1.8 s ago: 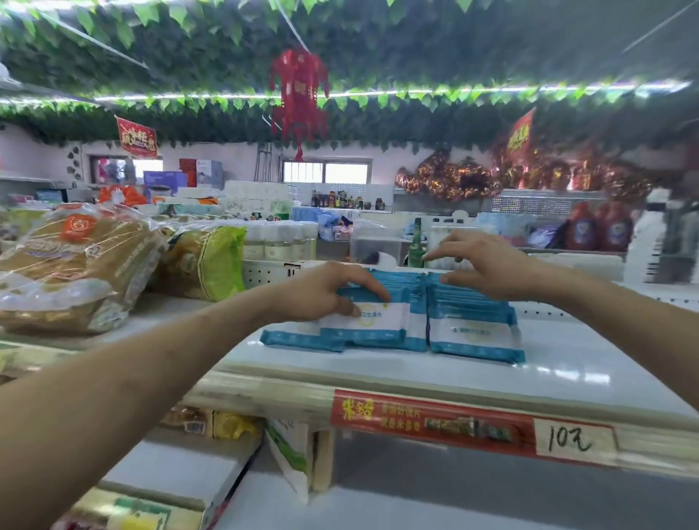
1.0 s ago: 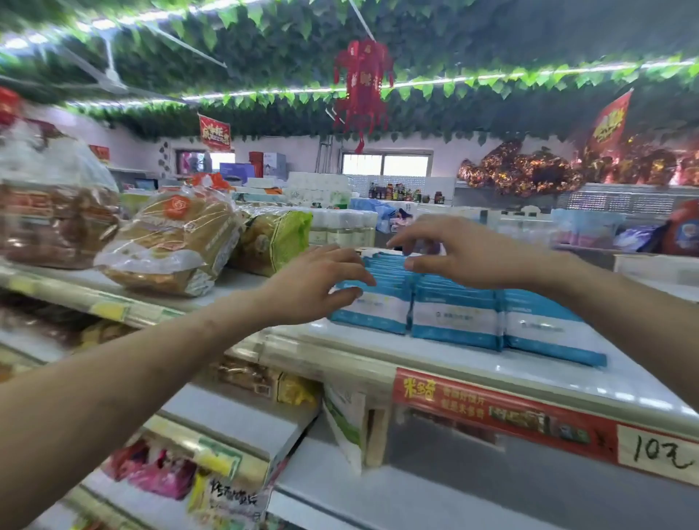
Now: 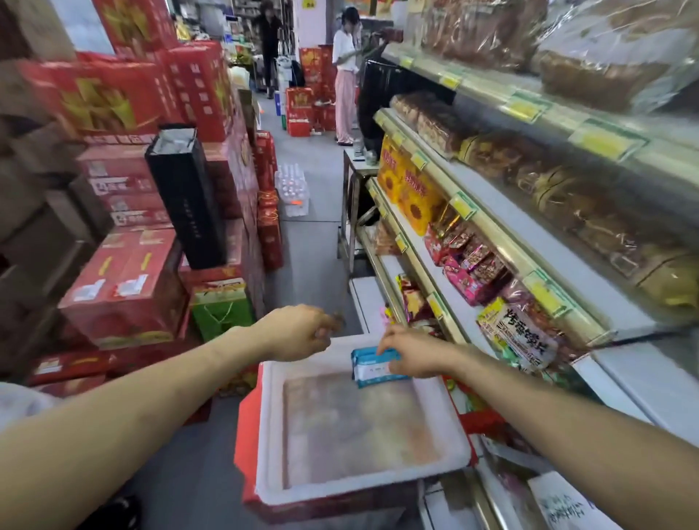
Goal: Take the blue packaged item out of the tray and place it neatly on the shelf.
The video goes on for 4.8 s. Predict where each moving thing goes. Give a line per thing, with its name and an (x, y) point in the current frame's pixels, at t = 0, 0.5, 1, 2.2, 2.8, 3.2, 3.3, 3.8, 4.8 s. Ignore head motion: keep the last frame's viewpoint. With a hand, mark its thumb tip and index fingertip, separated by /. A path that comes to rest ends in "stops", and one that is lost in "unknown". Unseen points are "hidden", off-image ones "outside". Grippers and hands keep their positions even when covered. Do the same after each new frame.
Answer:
blue wet wipes packet: (378, 365) (371, 370) (373, 367) (421, 402) (408, 368) (507, 243) (586, 203) outside hidden
blue wet wipes packet: hidden hidden hidden (385, 389) (339, 342) (408, 203) (473, 157) outside hidden
left hand: (325, 340)/(338, 335) (317, 354)/(327, 350) (312, 358)/(321, 354) (378, 399)/(395, 385) (316, 343)/(354, 336) (391, 197)/(444, 195) (443, 159)/(509, 154) outside unknown
right hand: (391, 369)/(381, 355) (392, 377)/(383, 371) (401, 380)/(385, 375) (431, 412)/(408, 393) (417, 371)/(390, 354) (520, 252)/(484, 224) (583, 219)/(543, 184) outside unknown

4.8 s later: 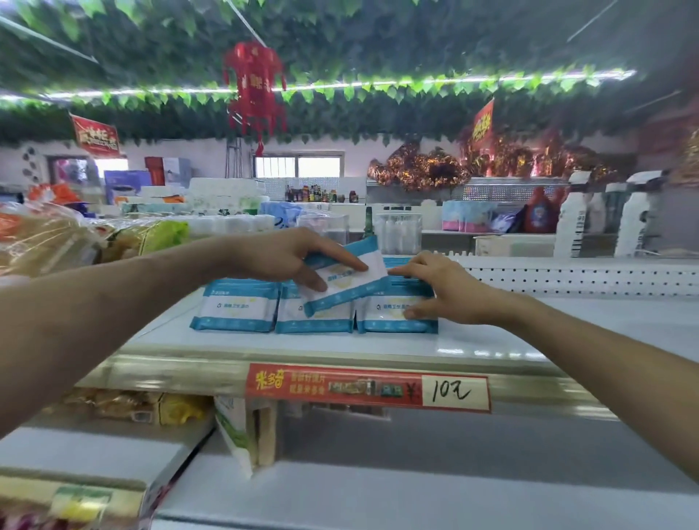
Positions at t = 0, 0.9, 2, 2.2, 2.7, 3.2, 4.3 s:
blue wet wipes packet: (344, 276) (397, 317) (398, 302) (398, 302) (394, 306) stops
blue wet wipes packet: (315, 315) (315, 315) (315, 315) (315, 315) (315, 315) (315, 302) (308, 302)
row of blue wipes packets: (300, 290) (300, 290) (300, 290) (300, 290) (300, 290) (305, 261) (299, 260)
left hand: (331, 285)/(369, 269) (374, 316)/(380, 261) (390, 319)/(397, 259) (391, 317)/(397, 258) (334, 291)/(340, 242) (306, 320)/(327, 260) (247, 303)/(274, 247)
right hand: (406, 311)/(392, 273) (419, 320)/(414, 265) (410, 317)/(408, 258) (408, 316)/(404, 261) (383, 296)/(380, 241) (315, 321)/(325, 264) (266, 308)/(282, 255)

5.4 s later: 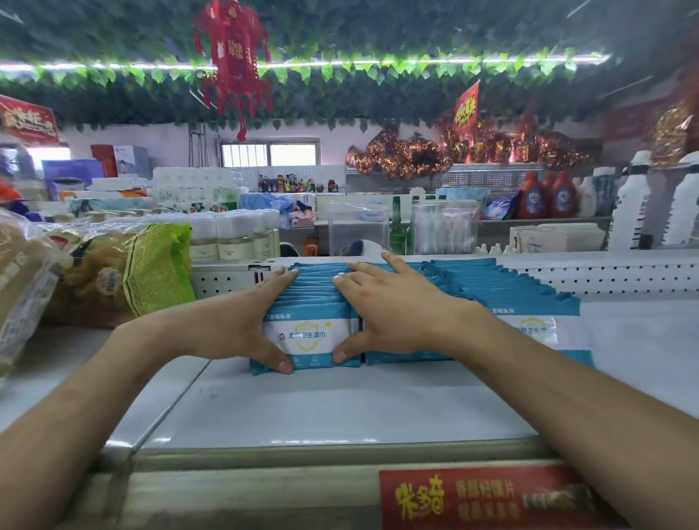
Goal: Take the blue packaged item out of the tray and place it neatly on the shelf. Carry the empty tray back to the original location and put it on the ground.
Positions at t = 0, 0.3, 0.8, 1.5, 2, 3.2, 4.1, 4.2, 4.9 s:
row of blue wipes packets: (502, 288) (502, 288) (502, 288) (502, 288) (513, 289) (526, 286) hidden hidden hidden
row of blue wipes packets: (310, 311) (308, 314) (309, 314) (347, 311) (347, 311) (347, 311) hidden hidden hidden
left hand: (293, 372)/(302, 268) (296, 366)/(298, 268) (301, 351)/(298, 259) (355, 353)/(355, 265) (528, 352)/(500, 251) (432, 334)/(393, 257) unknown
right hand: (331, 354)/(339, 283) (324, 363)/(331, 281) (328, 350)/(336, 267) (442, 352)/(423, 270) (557, 368)/(512, 270) (442, 317)/(415, 261) unknown

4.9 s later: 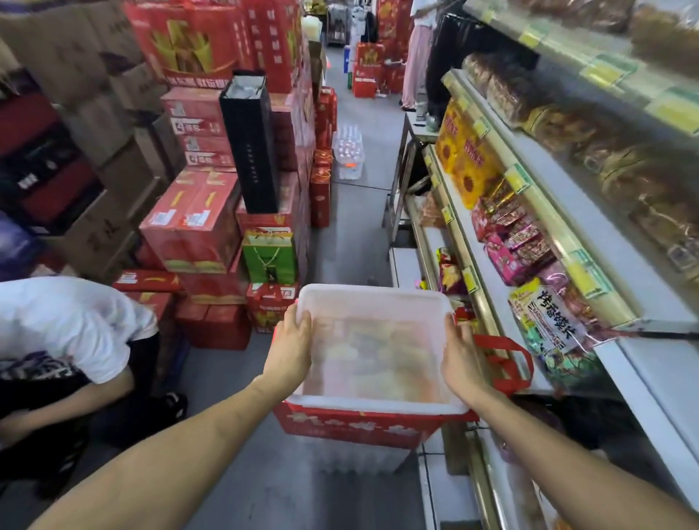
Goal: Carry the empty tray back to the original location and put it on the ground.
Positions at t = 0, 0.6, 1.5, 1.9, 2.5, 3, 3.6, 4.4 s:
white plastic tray: (374, 350) (236, 369) hidden hidden hidden hidden hidden hidden
left hand: (287, 352)/(302, 318) (126, 417)/(128, 371) unknown
right hand: (454, 354)/(452, 314) (322, 309)/(304, 278) unknown

